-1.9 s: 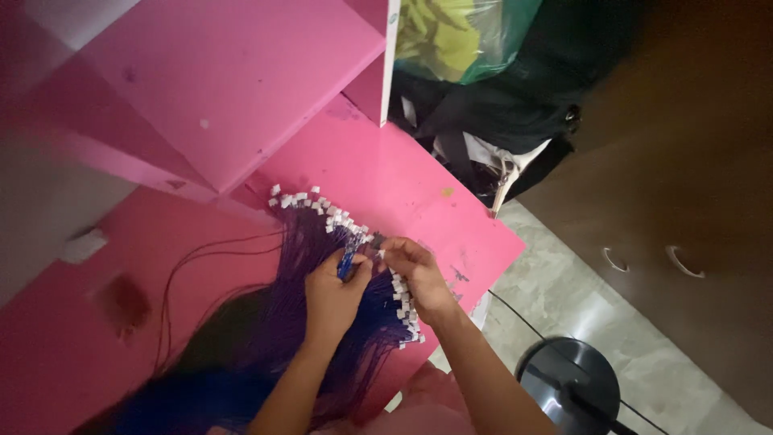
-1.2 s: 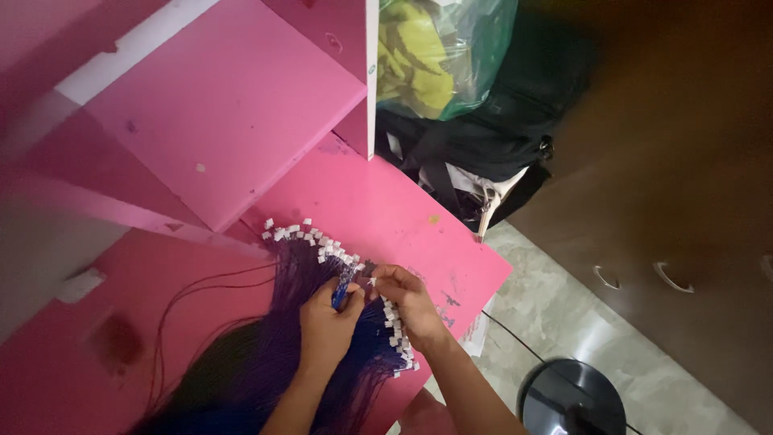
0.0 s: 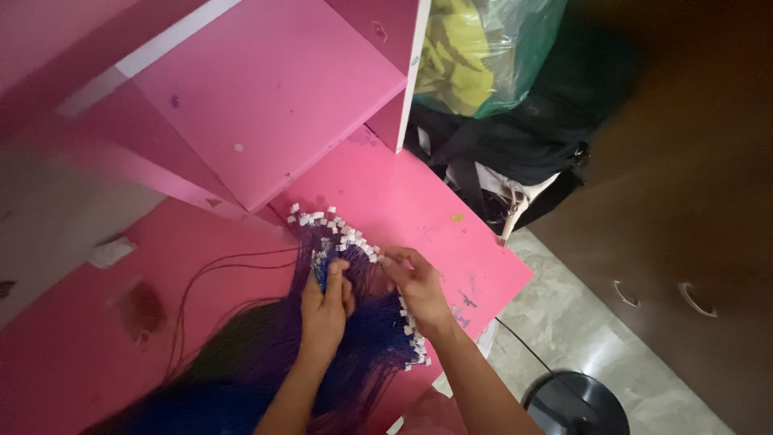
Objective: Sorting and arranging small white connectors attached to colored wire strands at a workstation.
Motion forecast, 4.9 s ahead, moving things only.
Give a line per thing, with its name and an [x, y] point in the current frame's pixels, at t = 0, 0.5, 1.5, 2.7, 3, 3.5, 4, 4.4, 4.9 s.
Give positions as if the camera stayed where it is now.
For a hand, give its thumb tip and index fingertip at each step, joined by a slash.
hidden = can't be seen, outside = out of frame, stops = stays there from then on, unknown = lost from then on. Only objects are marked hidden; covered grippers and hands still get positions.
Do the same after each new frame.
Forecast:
bunch of blue wires with metal tips: [321, 271] [349, 276] [356, 275] [352, 276] [350, 276] [354, 281] [358, 279] [351, 277] [359, 279]
left hand: [344, 270]/[353, 270] [371, 283]/[367, 283] [377, 283]/[371, 283] [374, 281]/[370, 281] [372, 284]/[366, 286] [373, 285]/[366, 285] [374, 283]/[367, 281] [375, 282]/[367, 282] [372, 276]/[368, 281]
right hand: [382, 267]/[382, 261] [395, 274]/[389, 266] [400, 278]/[395, 269] [388, 274]/[379, 269] [391, 277]/[385, 269] [394, 277]/[388, 270] [395, 276]/[388, 271] [393, 276]/[385, 273] [384, 262]/[382, 257]

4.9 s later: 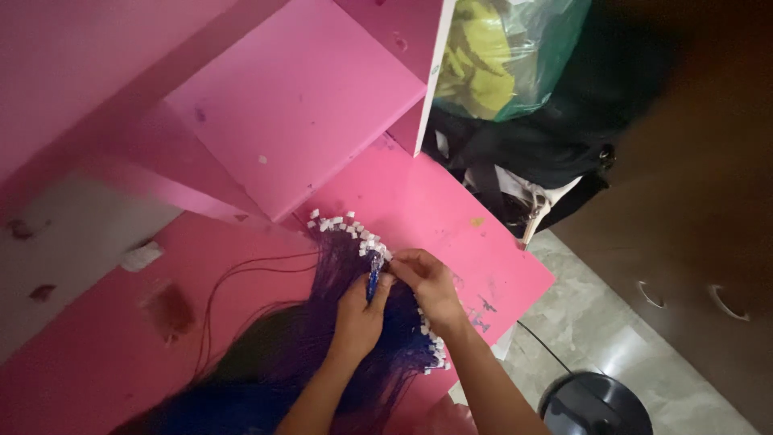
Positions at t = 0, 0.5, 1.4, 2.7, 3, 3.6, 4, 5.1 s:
bunch of blue wires with metal tips: [372, 282] [364, 274] [364, 276] [368, 278] [336, 275] [356, 276] stops
left hand: [385, 279]/[381, 283] [369, 276]/[367, 274] [386, 284]/[381, 288] [386, 278]/[386, 284] [356, 272]/[362, 277] [376, 275]/[371, 278] [379, 279]/[376, 282] [380, 280]/[377, 281]
right hand: [397, 265]/[395, 259] [406, 273]/[398, 262] [409, 276]/[402, 265] [401, 274]/[399, 269] [392, 264]/[395, 260] [395, 262]/[392, 257] stops

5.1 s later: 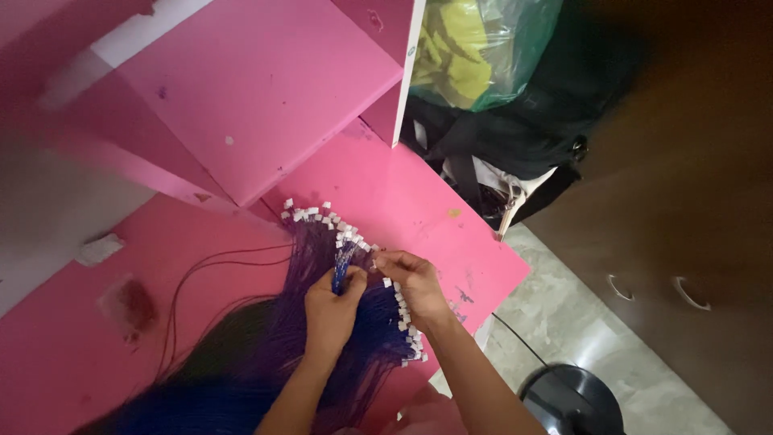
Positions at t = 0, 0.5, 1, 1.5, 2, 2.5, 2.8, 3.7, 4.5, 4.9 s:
bunch of blue wires with metal tips: [341, 273] [353, 272] [356, 273] [318, 261] [348, 269] [354, 272] [353, 271] [355, 269] [308, 277] [332, 273]
left hand: [363, 275]/[359, 276] [370, 273]/[366, 275] [373, 275]/[368, 277] [326, 258]/[332, 262] [370, 273]/[365, 272] [375, 276]/[370, 278] [372, 276]/[367, 279] [374, 276]/[369, 283] [322, 268]/[336, 276] [351, 275]/[347, 273]
right hand: [382, 260]/[376, 258] [386, 263]/[379, 263] [385, 264]/[377, 264] [384, 255]/[386, 243] [395, 262]/[387, 255] [396, 261]/[389, 254] [395, 263]/[387, 255] [393, 261]/[390, 257] [376, 262]/[378, 251] [372, 264]/[367, 261]

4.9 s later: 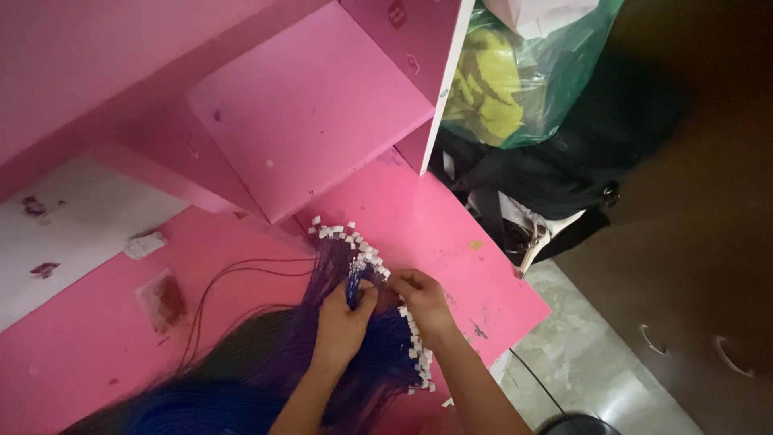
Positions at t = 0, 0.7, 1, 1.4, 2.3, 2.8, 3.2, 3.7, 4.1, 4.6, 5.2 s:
bunch of blue wires with metal tips: [353, 288] [366, 284] [367, 283] [369, 288] [369, 285] [371, 286] [371, 287] [360, 287] [345, 283] [360, 284] [362, 284]
left hand: [371, 291]/[367, 289] [384, 295]/[380, 300] [388, 293]/[386, 297] [388, 288]/[386, 288] [387, 294]/[383, 296] [387, 296]/[380, 295] [386, 292]/[383, 293] [366, 287]/[367, 280] [359, 281]/[357, 281] [382, 295]/[377, 296] [384, 288]/[374, 295]
right hand: [391, 283]/[387, 280] [406, 286]/[400, 277] [406, 290]/[400, 281] [403, 283]/[395, 278] [408, 282]/[400, 274] [406, 283]/[397, 277] [403, 283]/[397, 280] [396, 277]/[390, 269] [400, 281]/[393, 274] stops

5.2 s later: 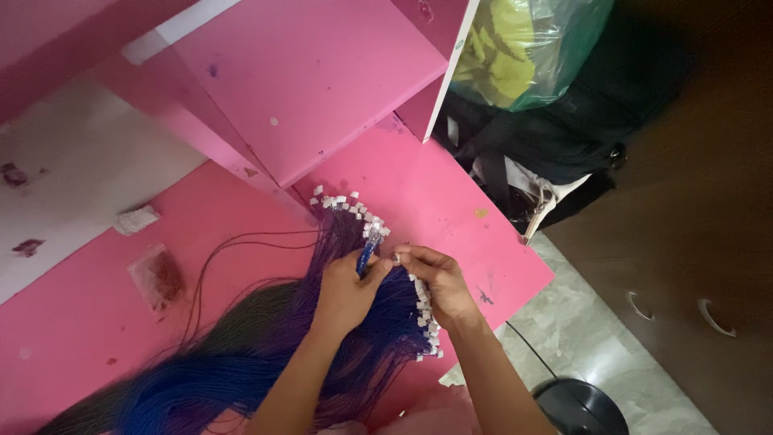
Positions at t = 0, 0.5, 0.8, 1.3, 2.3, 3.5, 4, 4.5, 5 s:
bunch of blue wires with metal tips: [365, 257] [372, 259] [338, 250] [348, 248] [357, 250] [354, 252] [359, 253] [356, 256] [317, 256]
left hand: [388, 261]/[377, 268] [396, 264]/[383, 270] [361, 250]/[368, 257] [364, 249]/[359, 247] [383, 256]/[379, 259] [377, 258]/[373, 264] [381, 262]/[376, 268] [380, 260]/[376, 267] [341, 251]/[352, 259]
right hand: [406, 258]/[398, 250] [403, 257]/[397, 251] [402, 253]/[393, 247] [393, 244]/[385, 236] [399, 248]/[393, 242] [398, 251]/[390, 242] [399, 250]/[392, 242] [392, 249]/[387, 245] [388, 248]/[391, 240]

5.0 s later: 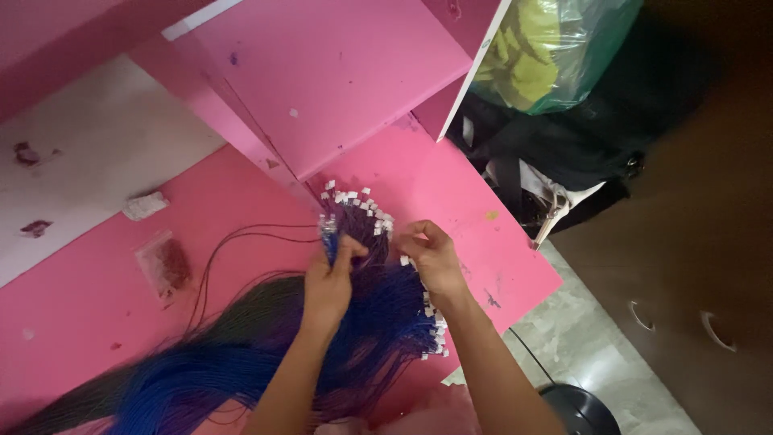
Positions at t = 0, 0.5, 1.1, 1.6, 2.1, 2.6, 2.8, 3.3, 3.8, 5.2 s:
bunch of blue wires with metal tips: [330, 245] [352, 246] [360, 248] [360, 246] [361, 245] [370, 244] [367, 251] [344, 245] [353, 250] [365, 255]
left hand: [355, 242]/[364, 251] [370, 245]/[367, 245] [386, 255]/[384, 257] [384, 256]/[382, 259] [385, 254]/[384, 258] [391, 254]/[390, 259] [385, 251]/[390, 257] [356, 241]/[362, 245] [383, 256]/[383, 256] [391, 263]/[388, 268]

